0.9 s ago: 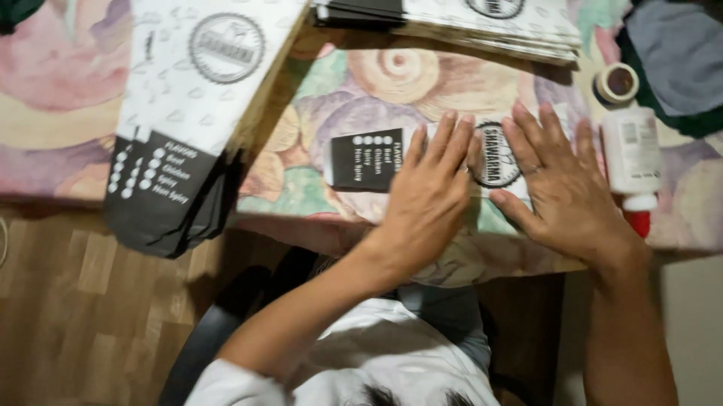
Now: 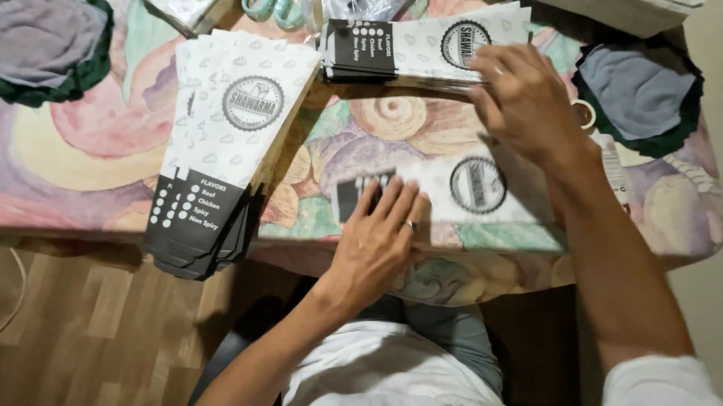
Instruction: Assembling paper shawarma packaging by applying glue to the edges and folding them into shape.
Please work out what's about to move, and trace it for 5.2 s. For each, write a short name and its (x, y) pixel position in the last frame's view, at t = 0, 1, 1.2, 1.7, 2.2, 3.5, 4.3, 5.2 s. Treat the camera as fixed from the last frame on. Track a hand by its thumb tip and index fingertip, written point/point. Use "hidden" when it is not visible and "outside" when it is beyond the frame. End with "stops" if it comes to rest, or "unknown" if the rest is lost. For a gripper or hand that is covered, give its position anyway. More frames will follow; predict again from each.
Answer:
black and white paper shawarma wrapper: (446, 192) (451, 183) (452, 179) (452, 179) (452, 183) (442, 161) (449, 185) (447, 184)
white glue bottle with red nozzle: (612, 175) (600, 178) (622, 177) (692, 200) (664, 224) (436, 198) (601, 168) (601, 168)
left hand: (423, 250)/(424, 191) (392, 207)/(405, 189) (401, 208)/(404, 193) (379, 216)/(393, 204) (402, 186)/(397, 184) (400, 156)/(381, 161) (399, 216)/(406, 211) (404, 215)/(408, 213)
right hand: (471, 95)/(473, 66) (603, 192)/(631, 161) (620, 196)/(637, 168) outside (661, 244)/(704, 236) (437, 216)/(481, 193) (552, 192)/(568, 180) (479, 203)/(476, 181)

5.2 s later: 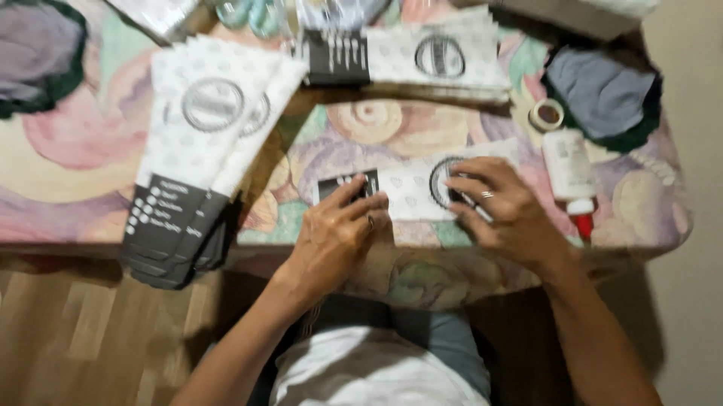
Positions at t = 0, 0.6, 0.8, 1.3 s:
left hand: (380, 221)/(385, 219) (420, 186)/(416, 179) (413, 188)/(407, 180) (348, 209)/(342, 196)
right hand: (453, 207)/(449, 186) (442, 206)/(448, 152) stops

